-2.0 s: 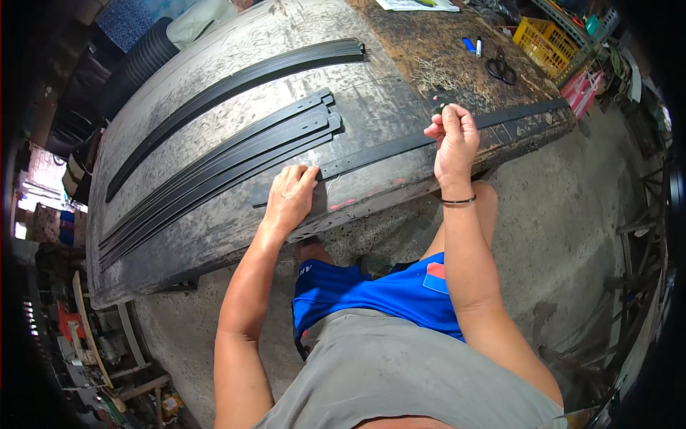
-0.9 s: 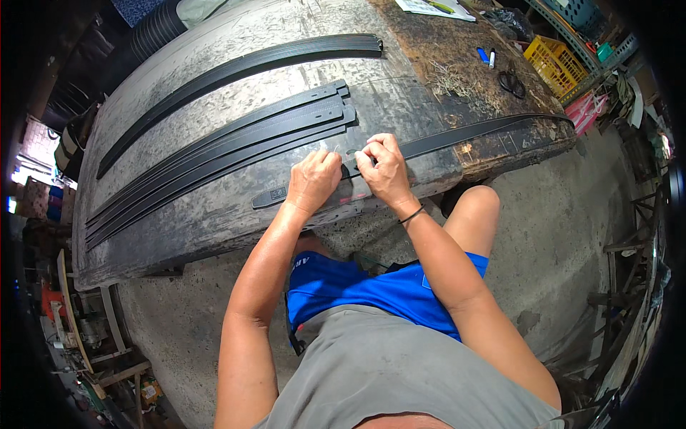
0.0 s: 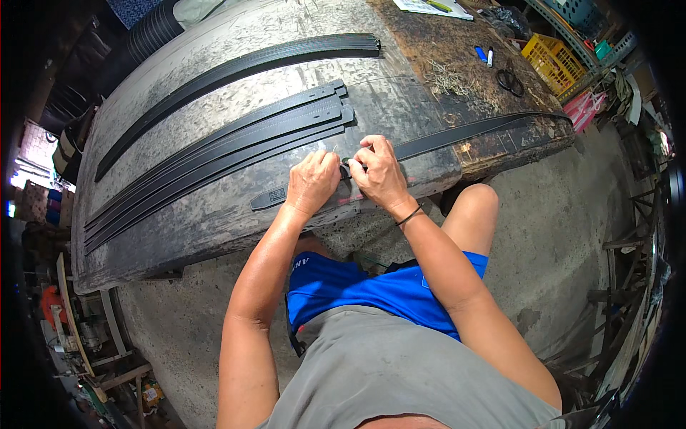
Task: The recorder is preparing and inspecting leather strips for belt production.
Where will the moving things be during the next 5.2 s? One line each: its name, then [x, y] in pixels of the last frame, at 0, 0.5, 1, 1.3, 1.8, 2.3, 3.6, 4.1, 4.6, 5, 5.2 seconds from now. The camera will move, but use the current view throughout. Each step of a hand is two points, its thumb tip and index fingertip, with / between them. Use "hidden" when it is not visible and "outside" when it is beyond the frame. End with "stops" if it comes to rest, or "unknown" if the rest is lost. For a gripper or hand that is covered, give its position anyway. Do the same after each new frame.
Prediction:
black leather belt strip with punched holes: [421, 145] [422, 144] [458, 135] [458, 135] [426, 140] stops
small curved trimming blade: [346, 162] [349, 160] [354, 148] [356, 150] [368, 139] [365, 146] [346, 162] [347, 162] [347, 162] [358, 151] [361, 150]
left hand: [336, 165]/[334, 163] [333, 163]/[332, 162] [381, 67]/[381, 64] [423, 52]/[438, 34] [343, 178]/[339, 152] [336, 166]/[334, 160] [329, 166]/[328, 163] [333, 176]/[326, 177] [332, 175]/[326, 178] [339, 177]/[338, 169] [332, 179]/[326, 167]
right hand: [354, 161]/[358, 161] [356, 156]/[361, 156] [361, 150]/[365, 152] [358, 150]/[364, 153] [372, 135]/[376, 143] [365, 142]/[371, 148] [352, 163]/[356, 161] [353, 163]/[359, 162] [353, 163]/[358, 161] [361, 150]/[367, 155] [362, 149]/[368, 153]

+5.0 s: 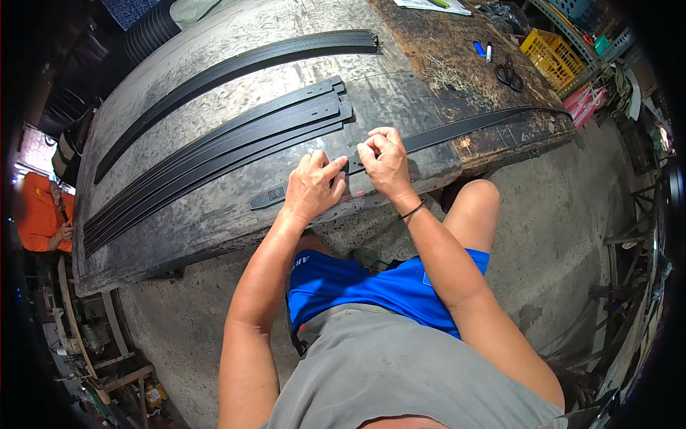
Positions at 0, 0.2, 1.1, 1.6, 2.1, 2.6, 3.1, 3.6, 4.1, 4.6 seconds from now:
small curved trimming blade: [357, 148] [359, 146] [336, 162] [334, 164] [336, 162] [351, 149] [384, 131] [360, 134] [389, 122] [399, 121]
left hand: [338, 174]/[337, 166] [330, 176]/[324, 164] [322, 167]/[323, 166] [322, 167]/[322, 168] [320, 167]/[318, 165] [308, 165]/[306, 163] [313, 171]/[312, 168] [336, 54]/[334, 53] [362, 72]/[348, 65] [327, 185]/[310, 173]
right hand: [360, 147]/[366, 151] [361, 145]/[367, 149] [342, 162]/[349, 160] [341, 164]/[345, 161] [342, 162]/[346, 160] [352, 148]/[358, 151] [384, 125]/[380, 131] [371, 133]/[374, 138] [393, 123]/[387, 130] [405, 115]/[398, 122]

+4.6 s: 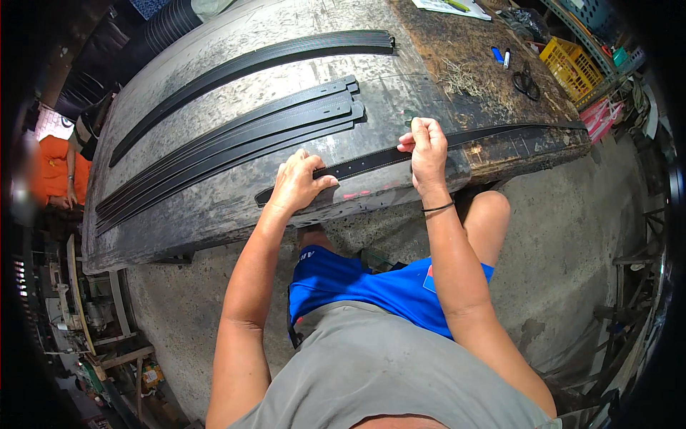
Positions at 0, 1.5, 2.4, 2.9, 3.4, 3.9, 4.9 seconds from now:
black leather belt strip with punched holes: [446, 142] [440, 140] [429, 143] [431, 144] [385, 162] [297, 181] [244, 194]
small curved trimming blade: [411, 123] [402, 124] [359, 149] [372, 139] [390, 127] [419, 119] [444, 113]
left hand: [336, 183]/[319, 170] [330, 171]/[321, 167] [336, 183]/[324, 168] [337, 184]/[322, 167] [268, 188]/[270, 174] [225, 190]/[218, 174] [291, 190]/[291, 176]
right hand: [416, 118]/[410, 124] [403, 122]/[400, 129] [366, 149]/[371, 150] [377, 142]/[382, 143] [397, 130]/[398, 133] [422, 123]/[419, 122] [448, 112]/[441, 111]

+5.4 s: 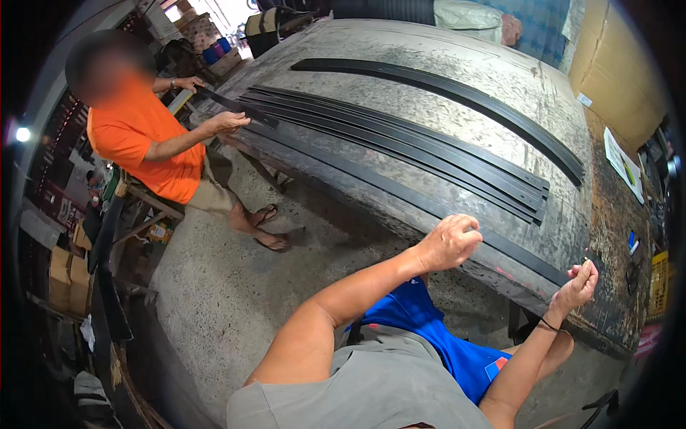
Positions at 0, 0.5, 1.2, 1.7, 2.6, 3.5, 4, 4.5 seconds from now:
black leather belt strip with punched holes: [402, 192] [465, 233] stops
small curved trimming blade: [586, 261] [588, 263] [589, 266] [590, 263] [590, 266] stops
black leather belt strip with slotted end: [227, 103] [227, 103] [227, 103] [227, 103] [312, 126] [442, 168] stops
left hand: [470, 245]/[476, 237] [515, 268]/[523, 256] [513, 264]/[525, 253] [489, 257]/[501, 249] [360, 164]/[365, 149] [469, 201]/[473, 191] stops
right hand: [588, 263]/[585, 258] [592, 266]/[588, 263] [593, 271]/[589, 267] [594, 268]/[591, 265] [596, 273]/[593, 270] stops

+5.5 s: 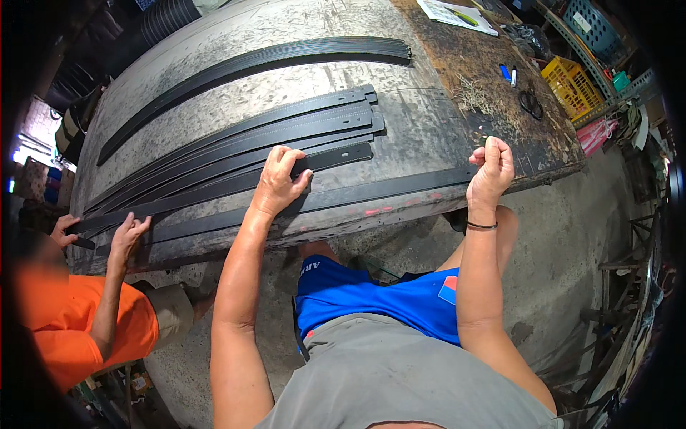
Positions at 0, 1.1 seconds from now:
black leather belt strip with slotted end: [212, 191] [151, 225]

